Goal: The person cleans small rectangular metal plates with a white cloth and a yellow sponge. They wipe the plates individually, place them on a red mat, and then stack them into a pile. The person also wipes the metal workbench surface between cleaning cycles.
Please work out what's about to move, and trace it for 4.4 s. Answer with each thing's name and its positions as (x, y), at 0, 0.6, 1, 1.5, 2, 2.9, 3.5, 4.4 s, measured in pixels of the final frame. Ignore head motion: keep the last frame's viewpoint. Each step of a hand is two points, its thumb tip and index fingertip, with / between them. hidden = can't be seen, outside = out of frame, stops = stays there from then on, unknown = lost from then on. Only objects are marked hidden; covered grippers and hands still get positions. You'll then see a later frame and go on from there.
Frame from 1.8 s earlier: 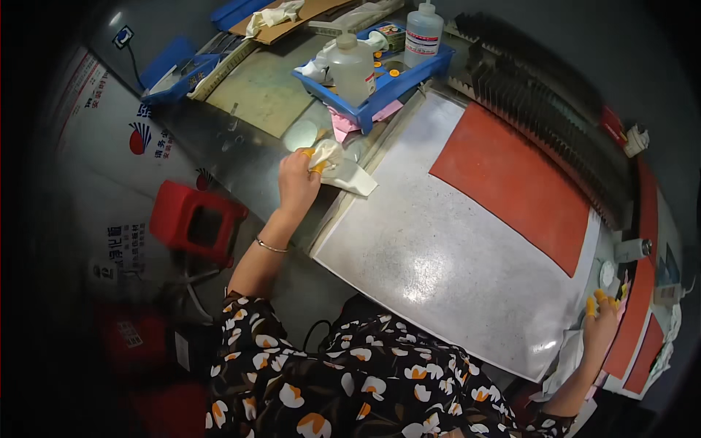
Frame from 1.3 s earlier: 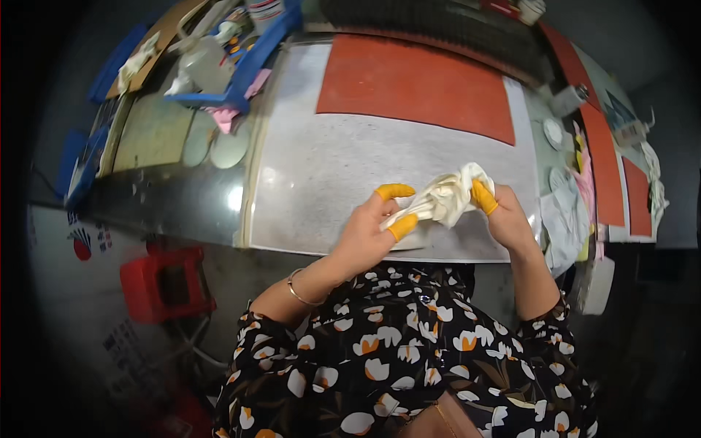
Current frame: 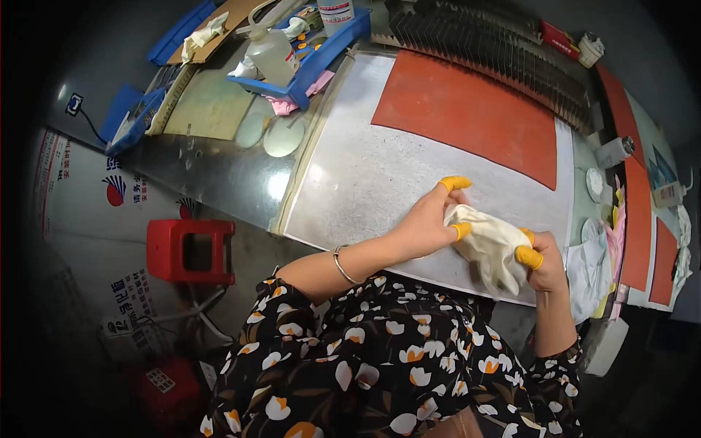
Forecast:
small white wiping cloth: (490, 246) (484, 206) (625, 220) (637, 164) (630, 158) (516, 218) (446, 208) (442, 212)
rectangular metal plate: hidden hidden hidden hidden (359, 24) (450, 215) (435, 226) (435, 230)
left hand: (469, 215)/(471, 195) (420, 195)/(429, 189) (427, 1)/outside (421, 5)/outside (358, 4)/(371, 6) (461, 220)/(480, 212) (451, 240)/(460, 231) (453, 241)/(464, 231)
right hand: (513, 250)/(506, 246) (499, 158)/(479, 153) (656, 169)/(647, 150) (645, 180)/(640, 169) (640, 180)/(638, 169) (530, 231)/(518, 197) (474, 234)/(465, 220) (475, 237)/(473, 230)

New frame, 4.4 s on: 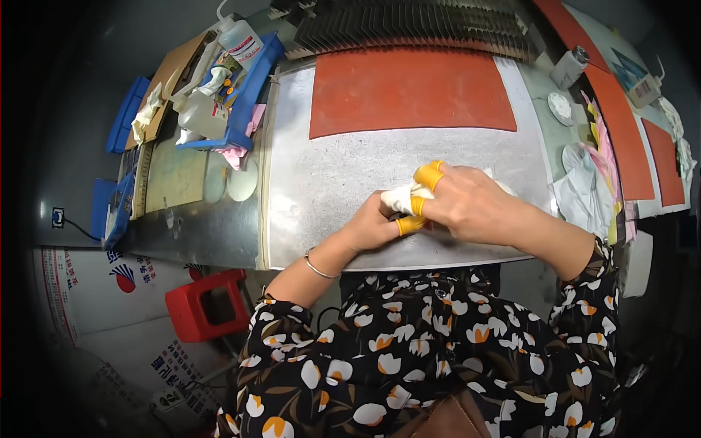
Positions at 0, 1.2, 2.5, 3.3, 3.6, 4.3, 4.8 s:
small white wiping cloth: (401, 198) (440, 197) (501, 197) (477, 201) (476, 229) (491, 215) (449, 184)
rectangular metal plate: (403, 217) (408, 210) (345, 111) stops
rectangular metal plate: hidden hidden hidden hidden (483, 147) (419, 206) (412, 200)
left hand: (420, 223)/(428, 209) (417, 213)/(427, 197) outside unknown
right hand: (437, 214)/(431, 208) (457, 209)/(433, 195) (502, 208)/(491, 183) (475, 161)/(469, 155) (485, 187)/(481, 186) (486, 205)/(474, 189) (468, 197)/(443, 186)

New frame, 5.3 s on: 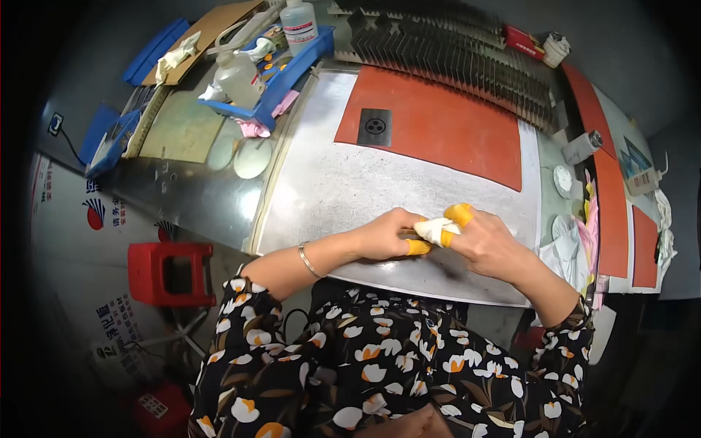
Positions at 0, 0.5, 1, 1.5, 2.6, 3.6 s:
small white wiping cloth: (434, 230) (496, 228) (493, 231) (489, 239) (451, 219) (445, 220)
rectangular metal plate: (414, 237) (429, 131) stops
rectangular metal plate: hidden hidden (378, 27) (355, 17) (413, 229) (412, 232)
left hand: (427, 252)/(436, 244) (436, 113)/(429, 103) (383, 16)/(368, 21) (337, 5)/(344, 4) (425, 248)/(441, 233) (430, 249)/(433, 245)
right hand: (448, 243)/(435, 231) (501, 217)/(494, 196) (495, 229)/(491, 211) (494, 222)/(488, 205) (475, 238)/(458, 224) (468, 236)/(447, 217)

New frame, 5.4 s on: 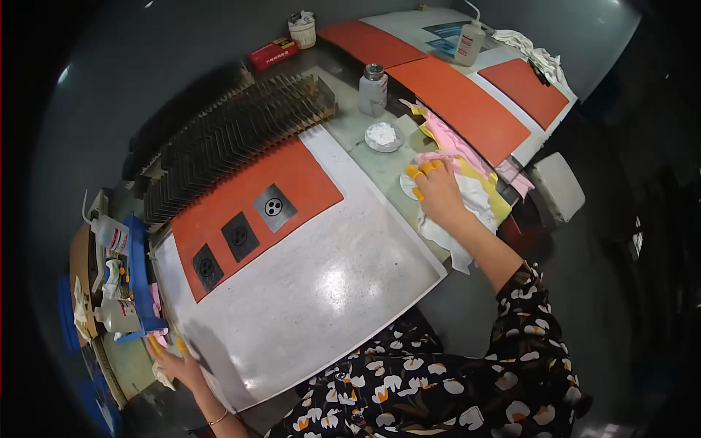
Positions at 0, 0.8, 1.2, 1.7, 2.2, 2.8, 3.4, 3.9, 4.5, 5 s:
large white rag: (460, 217) (511, 143) stops
round pad wrapped in pink cloth: (433, 162) (435, 166) (392, 235) (221, 333) (196, 329) (338, 293) (404, 281) (402, 258) (387, 60) (375, 69)
red rubber mat: (252, 214) (252, 214) (252, 214) (252, 214) (258, 234) stops
large grey-white work sheet: (312, 290) (312, 290) (312, 290) (312, 290) (328, 330) (341, 319) stops
left hand: (175, 338)/(151, 336) (208, 309)/(188, 295) (351, 286)/(325, 248) (222, 321)/(227, 314) (198, 330)/(198, 317) (352, 302)/(356, 307) (396, 288)/(380, 244) (373, 250)/(378, 242) (300, 267)/(273, 228) (306, 242)/(280, 198)
right hand: (417, 188)/(413, 171) (448, 148)/(443, 135) (400, 223)/(386, 218) (340, 224)/(333, 206) (350, 229)/(343, 202) (341, 303)/(328, 284) (383, 259)/(389, 278) (394, 234)/(388, 223) (388, 63)/(382, 59) (384, 65)/(376, 62)

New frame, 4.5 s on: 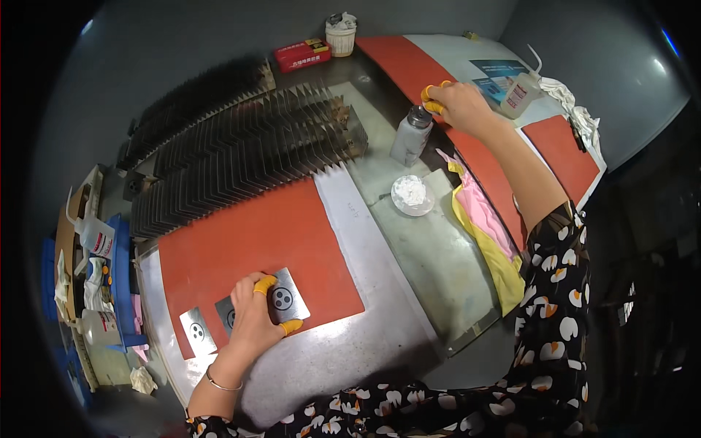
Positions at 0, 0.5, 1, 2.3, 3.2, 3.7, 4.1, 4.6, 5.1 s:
round pad wrapped in pink cloth: (435, 101) (418, 108) (462, 200) (425, 166) (324, 283) (317, 296) (296, 306) (312, 293) (275, 290)
left hand: (295, 324)/(271, 279) (306, 302)/(284, 251) (433, 210)/(406, 182) (390, 220)/(391, 170) (164, 343)/(157, 332) (171, 342)/(164, 331) stops
right hand: (436, 106)/(430, 99) (430, 107)/(422, 100) (472, 204)/(468, 195) (435, 171)/(430, 165) (320, 289)/(325, 281) (308, 302)/(309, 296) (300, 310)/(298, 306) (306, 300)/(307, 294) (279, 294)/(279, 289)

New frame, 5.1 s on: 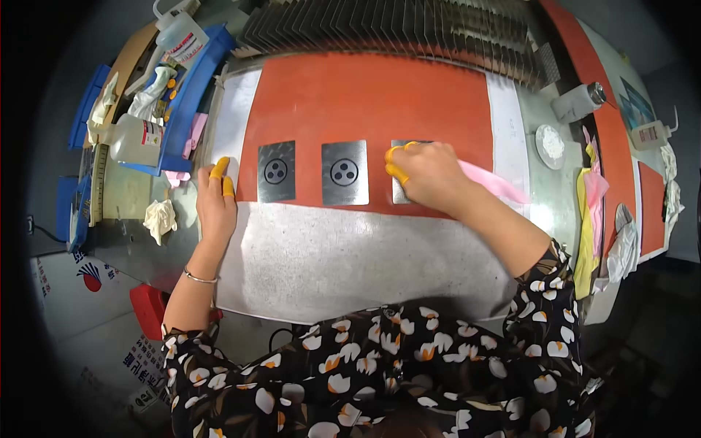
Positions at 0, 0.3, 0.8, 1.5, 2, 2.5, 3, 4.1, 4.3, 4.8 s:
round pad wrapped in pink cloth: (399, 163) (401, 147) (415, 141) (401, 157) (460, 201) (442, 162) (439, 140) (387, 190) (352, 191) (356, 195)
left hand: (224, 183)/(225, 163) (225, 184)/(224, 165) (224, 183)/(223, 162) (224, 184)/(224, 165) (226, 183)/(228, 162) (224, 184)/(226, 163) (221, 186)/(225, 165) (233, 187)/(233, 170) stops
right hand: (403, 170)/(403, 165) (414, 156)/(413, 150) (418, 148)/(417, 146) (411, 167)/(412, 163) (454, 202)/(457, 200) (438, 166)/(441, 162) (436, 146)/(439, 143) (388, 193)/(384, 186) (360, 195)/(361, 192) (368, 201)/(355, 197)

